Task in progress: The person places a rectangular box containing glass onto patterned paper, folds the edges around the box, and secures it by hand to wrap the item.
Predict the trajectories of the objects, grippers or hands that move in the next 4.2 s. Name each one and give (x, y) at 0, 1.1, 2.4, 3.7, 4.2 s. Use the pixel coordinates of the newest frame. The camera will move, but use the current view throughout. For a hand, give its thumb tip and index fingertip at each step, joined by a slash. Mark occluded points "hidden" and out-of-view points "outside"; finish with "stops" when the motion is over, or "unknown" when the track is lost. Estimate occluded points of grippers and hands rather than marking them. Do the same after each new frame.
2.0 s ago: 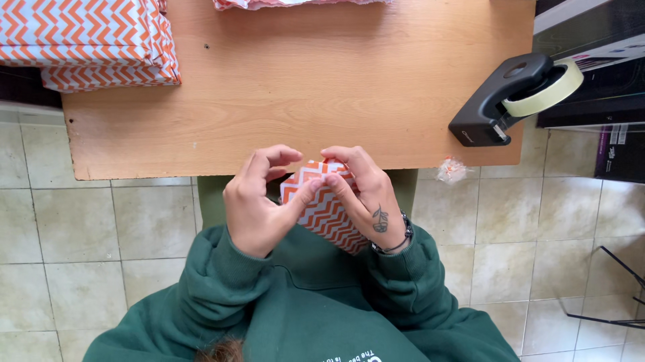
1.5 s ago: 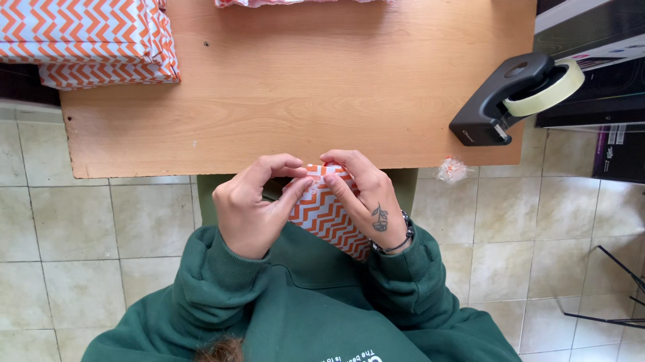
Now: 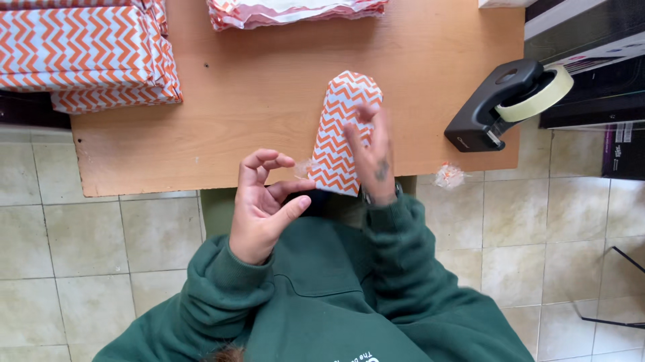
box wrapped in orange chevron paper: (344, 133) (352, 127) (338, 166) (330, 187) (335, 189)
left hand: (310, 205)/(282, 159) (371, 192)/(348, 141) (324, 209)/(316, 177) (294, 196)/(276, 172) (293, 190)/(273, 164)
right hand: (330, 173)/(330, 147) (371, 175)/(394, 149) (340, 179)/(348, 172) (341, 195)/(347, 179) (343, 197)/(349, 184)

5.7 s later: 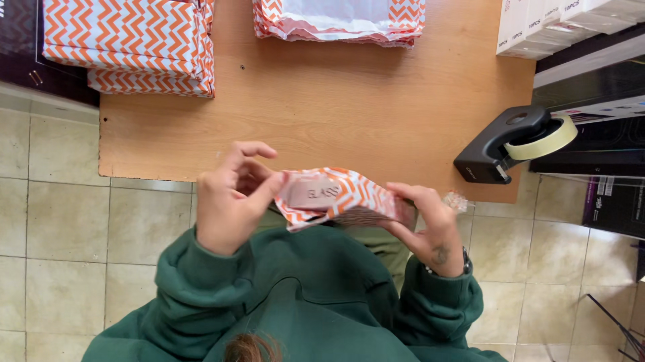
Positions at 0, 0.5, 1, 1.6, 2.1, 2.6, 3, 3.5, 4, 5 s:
box wrapped in orange chevron paper: (343, 199) (334, 196) (331, 179) (338, 175) (360, 174) (335, 219) (329, 226) (322, 187) (312, 176) (309, 175)
left hand: (263, 169)/(258, 153) (275, 178)/(270, 182) (270, 176)/(261, 188) (297, 195)/(276, 202) (310, 199)/(290, 194) (323, 236)/(328, 210) (315, 221)/(328, 208) (322, 198)/(318, 195) (324, 190)/(326, 175) (326, 187)/(327, 173)
right hand: (377, 220)/(379, 177) (379, 191)/(369, 183) (431, 187)/(407, 159) (357, 203)/(383, 178) (365, 204)/(375, 185) (355, 227)/(355, 198) (351, 224)/(363, 196) (336, 197)/(345, 168) (324, 191)/(337, 164) (331, 181)/(332, 179)

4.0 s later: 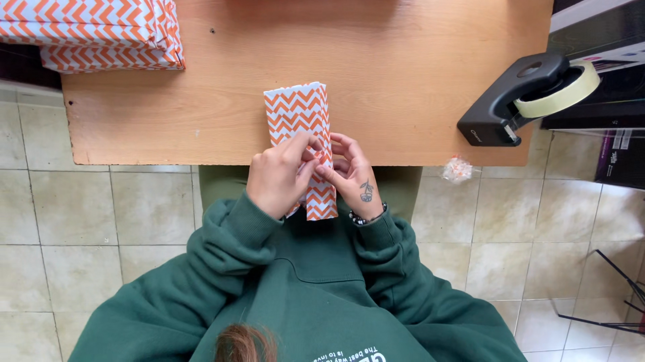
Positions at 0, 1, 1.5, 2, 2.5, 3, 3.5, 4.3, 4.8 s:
left hand: (314, 163)/(315, 147) (317, 160)/(316, 144) (316, 160)/(317, 145) (314, 159)/(316, 145) (329, 162)/(324, 141) (329, 159)/(322, 136) (327, 160)/(324, 127) (333, 160)/(329, 122) (320, 156)/(317, 132)
right hand: (315, 165)/(328, 134) (323, 153)/(324, 150) (330, 149)/(329, 154) (331, 148)/(329, 151) (336, 145)/(334, 151) (345, 139)/(340, 145) (358, 144)/(353, 145) (410, 168)/(418, 172) (324, 161)/(329, 141)

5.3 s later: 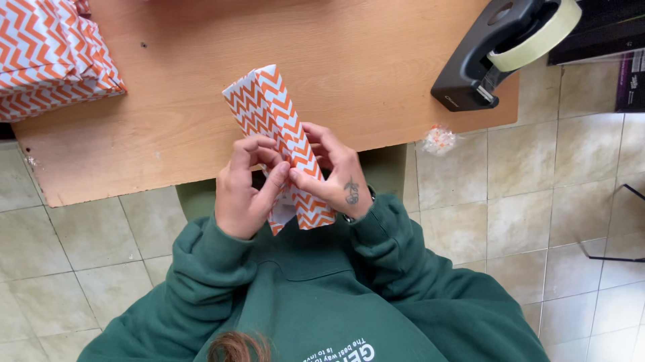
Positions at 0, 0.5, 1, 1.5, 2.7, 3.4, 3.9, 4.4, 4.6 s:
box wrapped in orange chevron paper: (279, 147) (293, 158) (291, 163) (291, 166) (288, 168) (287, 168) (287, 168) (278, 150) (278, 148)
left hand: (289, 163)/(279, 142) (285, 169)/(279, 177) (286, 171)/(278, 179) (289, 172)/(281, 178) (283, 173)/(274, 179) (281, 172)/(271, 177) (282, 172)/(273, 175) (291, 168)/(284, 159) (296, 169)/(288, 152)
right hand: (294, 174)/(307, 127) (293, 180)/(311, 137) (291, 182)/(308, 139) (292, 184)/(305, 142) (287, 184)/(303, 144) (286, 183)/(301, 144) (290, 180)/(300, 141) (308, 149)/(306, 124) (311, 132)/(304, 124)

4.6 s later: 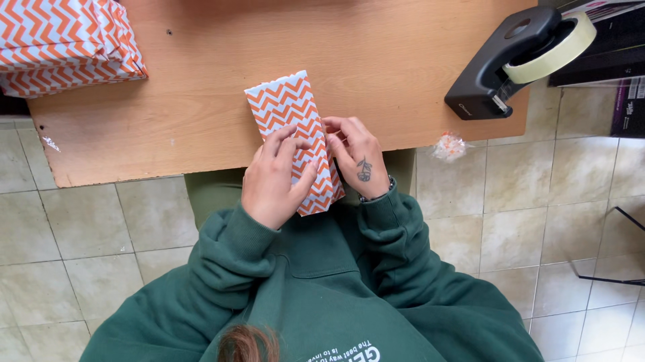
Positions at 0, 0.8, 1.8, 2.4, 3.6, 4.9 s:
left hand: (311, 164)/(304, 148) (331, 153)/(323, 107) (330, 155)/(322, 106) (331, 156)/(322, 107) (330, 156)/(320, 108) (325, 172)/(313, 108)
right hand: (328, 129)/(321, 122) (327, 127)/(327, 125) (331, 125)/(329, 128) (333, 124)/(331, 130) (355, 119)/(344, 127) (354, 138)/(360, 122)

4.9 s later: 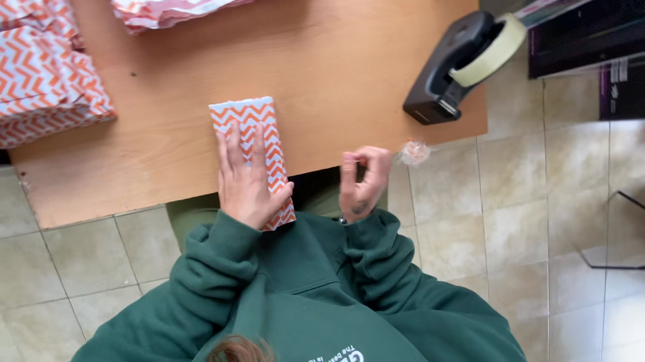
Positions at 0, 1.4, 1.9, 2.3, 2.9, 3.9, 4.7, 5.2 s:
box wrapped in orange chevron paper: (253, 161) (252, 219) (259, 226) (262, 226) (267, 235) (265, 177) (256, 159) (261, 164)
left hand: (294, 188)/(271, 128) (234, 254)/(227, 220) (228, 227)/(231, 228) (224, 217)/(220, 238) (237, 229)/(234, 224) (212, 206)/(209, 211) (205, 209)/(203, 216) (210, 206)/(205, 210)
right hand: (314, 153)/(321, 137) (273, 215)/(253, 161) (269, 213)/(252, 165) (267, 207)/(252, 161) (246, 212)/(247, 205) (227, 221)/(222, 208) (226, 225)/(231, 215) (240, 220)/(237, 214)

